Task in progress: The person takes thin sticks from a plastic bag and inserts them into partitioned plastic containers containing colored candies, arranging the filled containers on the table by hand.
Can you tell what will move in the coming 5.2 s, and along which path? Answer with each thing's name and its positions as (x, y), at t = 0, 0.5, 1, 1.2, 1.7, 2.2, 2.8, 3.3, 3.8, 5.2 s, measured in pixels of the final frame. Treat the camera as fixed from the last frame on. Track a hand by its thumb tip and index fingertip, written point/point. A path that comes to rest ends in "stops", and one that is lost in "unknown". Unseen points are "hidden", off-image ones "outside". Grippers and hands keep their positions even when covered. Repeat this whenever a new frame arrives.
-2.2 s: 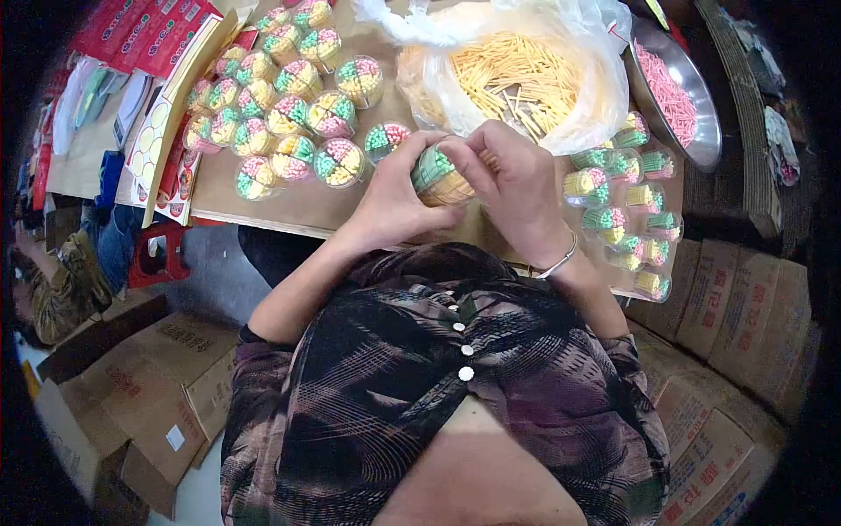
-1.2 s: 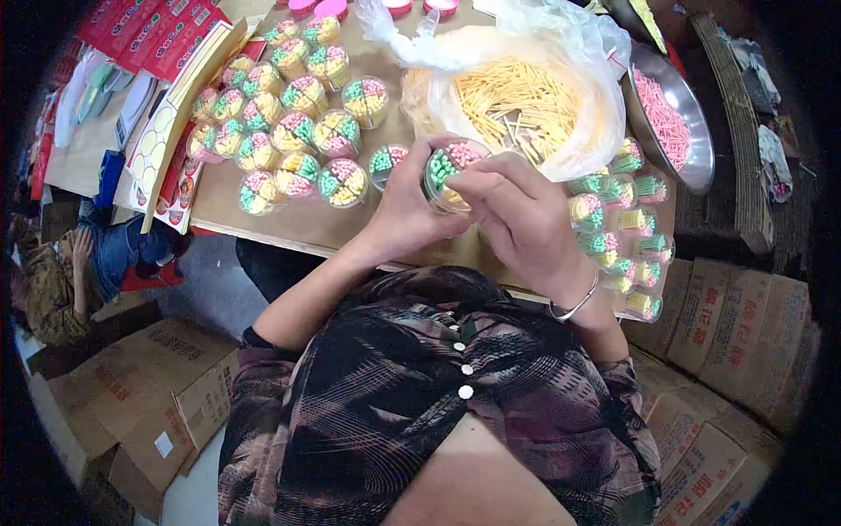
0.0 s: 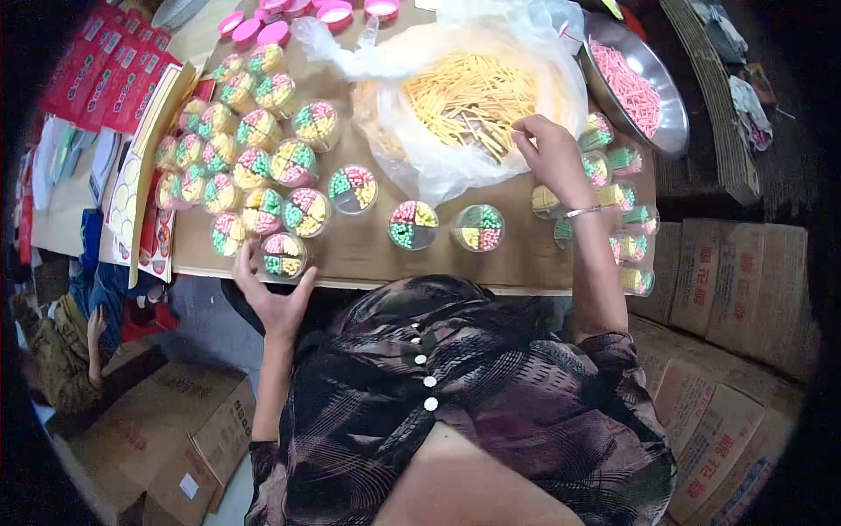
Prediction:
bundle of thin orange sticks: hidden hidden (459, 116) (483, 99) (466, 109) (469, 109) (490, 92) (496, 72) (504, 81) (483, 94)
left hand: (306, 271)/(253, 242) (444, 113)/(416, 98) (443, 122)/(433, 116) (483, 112)/(479, 114) (480, 102)/(485, 108) (486, 107)/(494, 110) (496, 63)/(510, 69) (493, 40)/(496, 38) (490, 55)/(490, 69) (471, 83)/(465, 86)
right hand: (521, 136)/(521, 131) (506, 141)/(507, 131) (477, 111)/(477, 100) (499, 87)/(487, 83) (468, 121)/(484, 76) (466, 130)/(465, 75) (506, 79)/(487, 74) (516, 50)/(495, 61) (512, 57)/(506, 73) (493, 71)/(495, 96)

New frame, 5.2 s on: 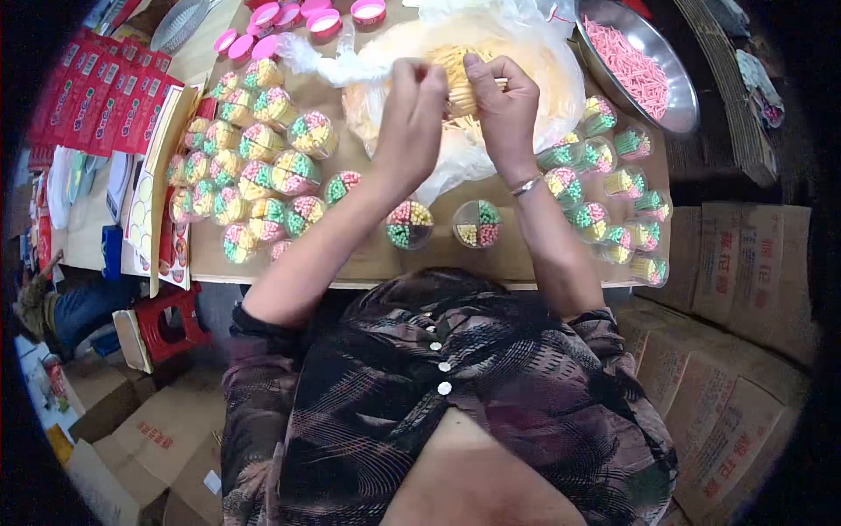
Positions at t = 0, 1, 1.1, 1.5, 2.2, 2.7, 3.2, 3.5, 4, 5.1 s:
clear partitioned container of colored sticks: (409, 225) (414, 233) (419, 237) (419, 241) (419, 240) (397, 236) stops
clear partitioned container of colored sticks: (476, 224) (476, 224) (476, 224) hidden hidden (466, 223) (457, 226) stops
bundle of thin orange sticks: (460, 89) (505, 234) (460, 234) (444, 256) (425, 253) (402, 249) hidden hidden hidden hidden
left hand: (441, 81)/(438, 84) (423, 266)/(413, 209) (427, 270)/(419, 211) (424, 275)/(426, 219) (424, 270)/(421, 214) (399, 260)/(395, 212) (467, 121)/(460, 102) (477, 108)/(460, 85) (470, 100)/(460, 94) (479, 118)/(464, 55)
right hand: (467, 65)/(473, 90) (489, 206)/(501, 226) (445, 208)/(460, 226) (416, 246)/(436, 253) (408, 276)/(407, 231) (463, 250)/(471, 196) (507, 193)/(510, 166) (528, 183)/(527, 168) (519, 90)/(516, 81) (472, 83)/(474, 92)

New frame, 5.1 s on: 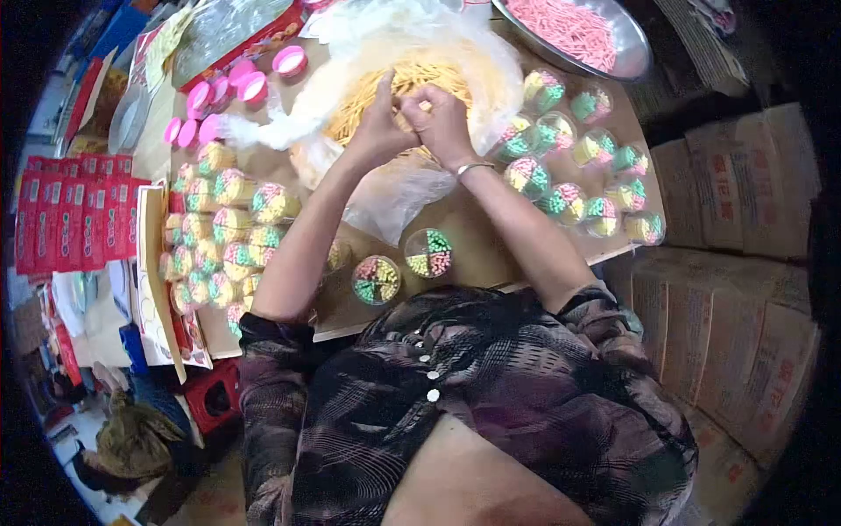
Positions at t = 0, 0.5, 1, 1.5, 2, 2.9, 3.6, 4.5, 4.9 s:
clear partitioned container of colored sticks: (376, 280) (376, 280) (376, 280) (376, 280) (376, 280) (345, 275) (354, 276) stops
bundle of thin orange sticks: (409, 116) (409, 102) (409, 95) (384, 104) (380, 97) hidden (457, 234) (441, 245) (442, 245)
left hand: (420, 137)/(387, 78) (390, 85)/(393, 96) (398, 85)/(404, 100) (365, 81)/(377, 98) (347, 95)/(359, 109) (378, 285)/(376, 257) (447, 279)/(425, 229) (449, 260)/(422, 228) (448, 260)/(420, 227)
right hand: (399, 107)/(405, 114) (407, 82)/(407, 94) (410, 81)/(404, 92) (394, 87)/(398, 84) (404, 85)/(410, 84) (467, 226)/(475, 228) (445, 219)/(448, 229) (424, 228)/(433, 233) (423, 227)/(430, 232)

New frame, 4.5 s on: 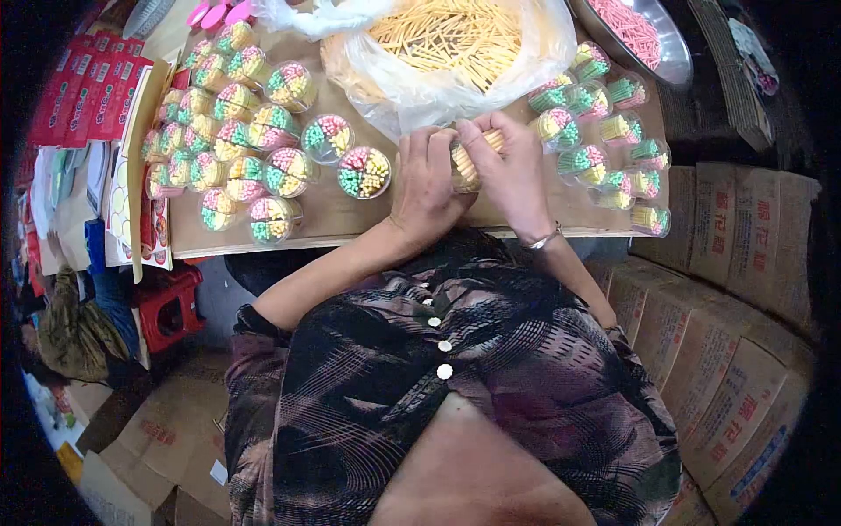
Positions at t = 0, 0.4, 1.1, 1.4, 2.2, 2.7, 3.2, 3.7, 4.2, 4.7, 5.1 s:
clear partitioned container of colored sticks: (464, 167) (464, 164) (450, 152) (476, 166) (462, 174) stops
bundle of thin orange sticks: (474, 154) (476, 153) (433, 161) hidden hidden hidden hidden hidden hidden hidden hidden
left hand: (472, 179)/(456, 134) (472, 178)/(455, 132) (474, 171)/(430, 119) (482, 191)/(470, 135) (416, 52)/(410, 44) (442, 52)/(448, 41) (447, 16)/(447, 16) (441, 14)/(447, 18) (442, 24)/(446, 18) (442, 45)/(435, 21) (440, 44)/(431, 17)
right hand: (462, 131)/(468, 141) (463, 129)/(466, 138) (530, 117)/(520, 103) (482, 72)/(484, 73) (459, 58)/(464, 55) (453, 40)/(444, 34) (469, 36)/(463, 31) (465, 35)/(457, 29) (469, 33)/(460, 28) (468, 43)/(460, 35) unknown

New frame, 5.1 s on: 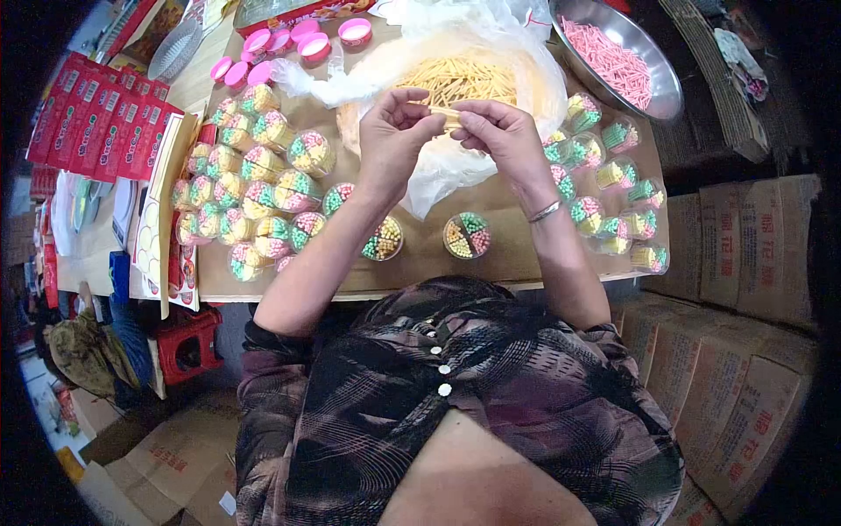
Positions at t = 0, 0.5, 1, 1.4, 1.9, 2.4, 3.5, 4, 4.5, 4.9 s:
clear partitioned container of colored sticks: (465, 235) (465, 235) (464, 237) (475, 187) (480, 180) (470, 175) (476, 186) (476, 191) (467, 187) (448, 191)
small bunch of thin orange sticks: (448, 114) (446, 128) (492, 177) (506, 173) (464, 190) (460, 184) (462, 197) (460, 202) (448, 196) hidden
left hand: (439, 122)/(431, 96) (441, 152)/(430, 119) (475, 261)/(468, 206) (497, 205)/(458, 154) (503, 207)/(458, 151) (491, 197)/(446, 142) (493, 217)/(457, 161) (495, 223)/(460, 168) (488, 226)/(450, 162) (466, 231)/(428, 168)

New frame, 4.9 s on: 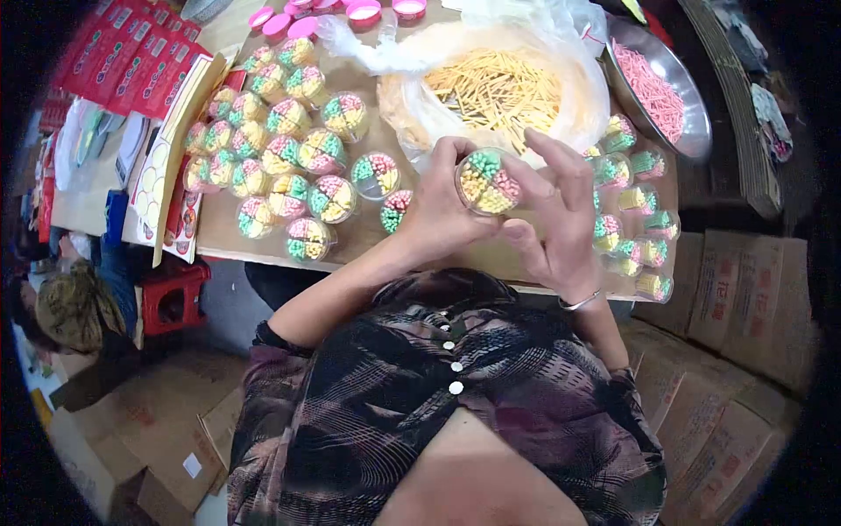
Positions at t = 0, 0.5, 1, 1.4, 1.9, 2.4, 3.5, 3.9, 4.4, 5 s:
clear partitioned container of colored sticks: (489, 181) (231, 208) (197, 214) (209, 212) stops
bundle of thin orange sticks: hidden hidden hidden hidden hidden hidden (511, 101) (508, 91) (512, 79) hidden
left hand: (503, 225)/(477, 154) (256, 216)/(210, 204) (212, 195)/(172, 200) (450, 96)/(440, 91) (455, 106)/(427, 76) (451, 108)/(440, 92) (494, 117)/(509, 71) (498, 65)/(500, 76) (487, 46)/(500, 67) (500, 54)/(496, 68)
right hand: (475, 220)/(475, 161) (526, 179)/(525, 155) (548, 176)/(547, 165) (542, 188)/(543, 177) (535, 156)/(537, 139) (492, 147)/(491, 122) (521, 86)/(520, 98) (524, 75)/(521, 85) (531, 66)/(522, 80) (516, 57)/(511, 59)

